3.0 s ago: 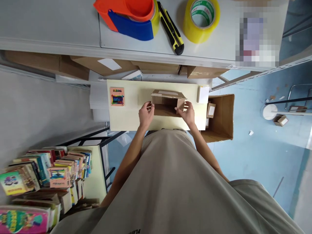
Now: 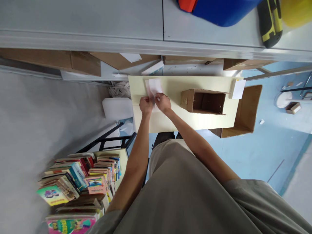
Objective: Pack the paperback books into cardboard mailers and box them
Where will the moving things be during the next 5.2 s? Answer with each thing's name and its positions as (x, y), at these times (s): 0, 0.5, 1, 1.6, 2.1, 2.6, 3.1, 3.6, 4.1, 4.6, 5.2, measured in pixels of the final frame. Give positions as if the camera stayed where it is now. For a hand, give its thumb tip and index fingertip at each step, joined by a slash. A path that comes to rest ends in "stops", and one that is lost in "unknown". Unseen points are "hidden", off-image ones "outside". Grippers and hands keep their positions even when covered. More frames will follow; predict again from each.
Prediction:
small cardboard box: (204, 102) (204, 102) (204, 102) (204, 102) (204, 102) (204, 102) (207, 101) (204, 101) (203, 108) (214, 112) (229, 124)
small pink paperback book: (153, 93) (156, 103) (218, 102) (214, 104) (200, 102) (201, 103) (205, 103) hidden hidden hidden hidden
translucent white wrapping sheet: (154, 90) (155, 100) (220, 102) (214, 104) (200, 102) (202, 103) (205, 103) hidden hidden hidden hidden
orange and blue tape dispenser: (219, 10) (219, 10) (219, 10) (219, 10) (219, 10) (219, 10) (219, 10) (219, 10) (219, 10) (219, 10) outside
left hand: (151, 96)/(150, 99) (159, 106)/(157, 102) (211, 105)/(220, 100) (210, 103)/(214, 99) (195, 103)/(197, 101) (195, 107)/(199, 104) (193, 112)/(193, 98) (188, 101)/(190, 90) (188, 108)/(190, 105) (194, 102)/(198, 97) (222, 65)/(227, 48)
right hand: (156, 97)/(154, 99) (166, 109)/(162, 105) (223, 104)/(213, 99) (223, 105)/(217, 102) (208, 104)/(203, 100) (208, 104)/(203, 103) (215, 112)/(216, 102) (217, 104)/(217, 93) (218, 107)/(213, 104) (227, 102)/(223, 97) outside

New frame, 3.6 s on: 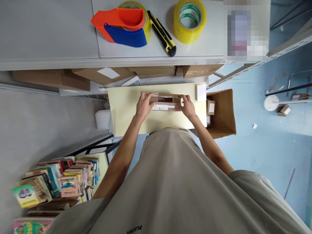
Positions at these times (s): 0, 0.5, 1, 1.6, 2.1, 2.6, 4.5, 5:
small cardboard box: (166, 103) (166, 109) (165, 109) (162, 114) (162, 114) (154, 112) (157, 108) (159, 109)
orange and blue tape dispenser: (122, 26) (122, 26) (122, 26) (123, 24) (159, 107) (159, 117) (149, 111) (148, 112)
left hand: (153, 104)/(153, 95) (153, 110)/(156, 108) (148, 102)/(153, 98) (128, 68)/(127, 58) (157, 122)/(156, 120) (143, 110)/(150, 112) (150, 106)/(154, 110) (154, 108)/(153, 107)
right hand: (180, 105)/(179, 96) (181, 108)/(178, 106) (179, 101)/(177, 98) (120, 25)/(131, 25) (154, 117)/(159, 111) (157, 126)/(162, 119) (145, 115)/(161, 111) (144, 114)/(159, 111)

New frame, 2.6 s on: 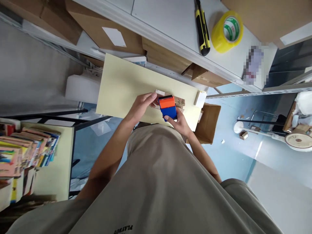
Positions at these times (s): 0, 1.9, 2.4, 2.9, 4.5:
small cardboard box: (168, 101) (159, 99) (159, 101) (159, 101) (171, 105)
orange and blue tape dispenser: (168, 107) (160, 99) (158, 99) (158, 100) (201, 115)
left hand: (159, 95)/(160, 100) (152, 94)/(153, 99) (154, 98)/(153, 96) (163, 105)/(163, 97) (161, 106)/(158, 99)
right hand: (164, 115)/(167, 111) (153, 101)/(169, 103) (151, 100)/(167, 102) (150, 101)/(166, 103) (195, 115)/(203, 118)

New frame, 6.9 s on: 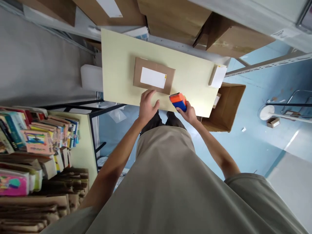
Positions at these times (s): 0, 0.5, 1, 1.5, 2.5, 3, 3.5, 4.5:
small cardboard box: (154, 76) (154, 76) (154, 76) (154, 76) (154, 76) (154, 76) (156, 75) (161, 73)
orange and blue tape dispenser: (178, 102) (185, 113) (185, 114) (184, 114) (188, 99) (187, 95) (186, 98) (185, 104)
left hand: (158, 100)/(157, 90) (174, 117)/(175, 113) (178, 118)/(177, 114) (174, 116)/(173, 114) (157, 93)/(155, 97) (157, 87)/(155, 88) unknown
right hand: (175, 107)/(181, 104) (182, 120)/(185, 111) (183, 121)/(186, 112) (183, 121)/(185, 111) (186, 105)/(192, 97) (185, 102)/(191, 96) (183, 103)/(188, 99) (184, 110)/(186, 104)

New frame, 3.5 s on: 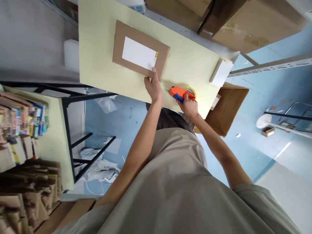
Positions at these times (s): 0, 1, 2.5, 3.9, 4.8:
small cardboard box: (146, 58) (154, 58) (135, 64) (129, 66) (132, 70)
orange and blue tape dispenser: (182, 94) (180, 101) (165, 96) (169, 88) outside
right hand: (178, 100)/(184, 96) (178, 108)/(181, 102) (164, 100)/(163, 97) (163, 92)/(167, 90) outside

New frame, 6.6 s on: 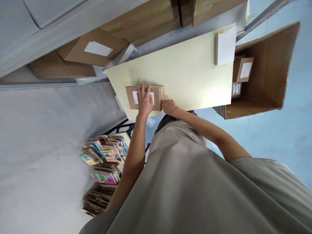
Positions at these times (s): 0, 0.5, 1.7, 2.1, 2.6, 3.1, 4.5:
small cardboard box: (145, 98) (147, 97) (166, 89) (171, 83) (177, 83) (172, 84) (172, 82)
white shipping label: hidden hidden hidden hidden hidden (223, 47) (226, 67)
left hand: (153, 94)/(151, 85) (134, 112)/(127, 99) (156, 94)/(156, 100) (157, 100)/(155, 90) (156, 97)/(157, 89) (175, 85)/(170, 70) (213, 77)/(216, 64)
right hand: (165, 106)/(163, 104) (171, 111)/(169, 103) (170, 87)/(177, 93) (179, 97)/(183, 90) (198, 93)/(197, 80) (212, 55)/(215, 32) (231, 81)/(225, 84)

